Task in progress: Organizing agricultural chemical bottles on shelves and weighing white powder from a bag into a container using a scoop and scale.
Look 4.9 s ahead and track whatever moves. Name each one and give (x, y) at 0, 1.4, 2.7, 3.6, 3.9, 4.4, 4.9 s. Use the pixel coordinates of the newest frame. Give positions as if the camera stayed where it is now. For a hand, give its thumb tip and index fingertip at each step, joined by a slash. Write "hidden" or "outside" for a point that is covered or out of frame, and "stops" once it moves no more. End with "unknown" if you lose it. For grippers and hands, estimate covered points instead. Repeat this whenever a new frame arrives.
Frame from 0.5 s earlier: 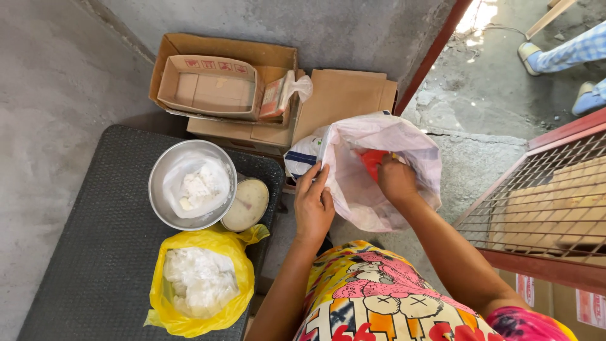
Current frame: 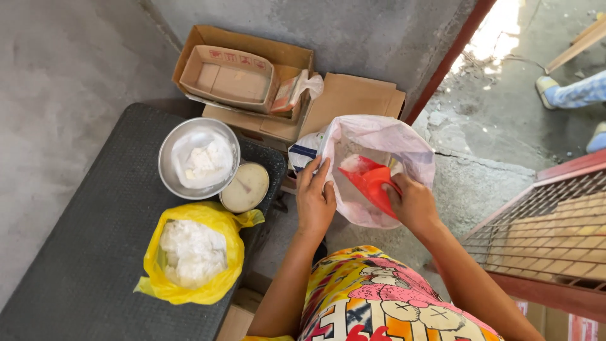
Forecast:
red plastic scoop: (371, 182) (228, 206) (219, 186) (398, 196) (369, 148) stops
white woven sack of powder: (372, 170) (376, 172) (376, 172) (378, 171) (379, 176) (353, 118) (369, 152)
left hand: (328, 184)/(328, 160) (211, 224)/(189, 206) (198, 202)/(175, 184) (346, 199)/(321, 185) (348, 200)/(327, 188) (312, 132)/(314, 137) (320, 180)/(321, 178)
right hand: (386, 187)/(393, 181) (269, 189)/(274, 177) (274, 167)/(279, 157) (404, 188)/(403, 177) (430, 169)/(454, 137) (385, 85)/(387, 78) (415, 122)/(417, 108)

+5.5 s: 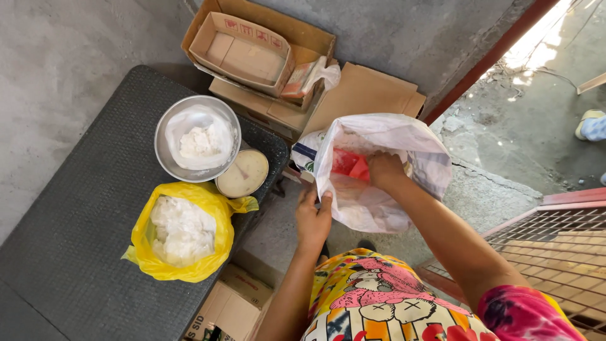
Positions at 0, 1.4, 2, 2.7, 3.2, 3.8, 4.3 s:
red plastic scoop: (353, 166) (366, 163) (363, 163) (397, 212) (369, 227) (201, 190) (160, 165)
left hand: (328, 193)/(320, 179) (333, 194)/(326, 179) (336, 194)/(328, 179) (345, 218)/(319, 201) (314, 222)/(287, 202) (198, 185)/(172, 167) (189, 171)/(175, 155)
right hand: (375, 171)/(372, 163) (374, 171)/(381, 169) (367, 170)/(373, 166) (412, 207)/(418, 195) (394, 210)/(400, 195) (252, 171)/(260, 157) (211, 149)/(214, 145)

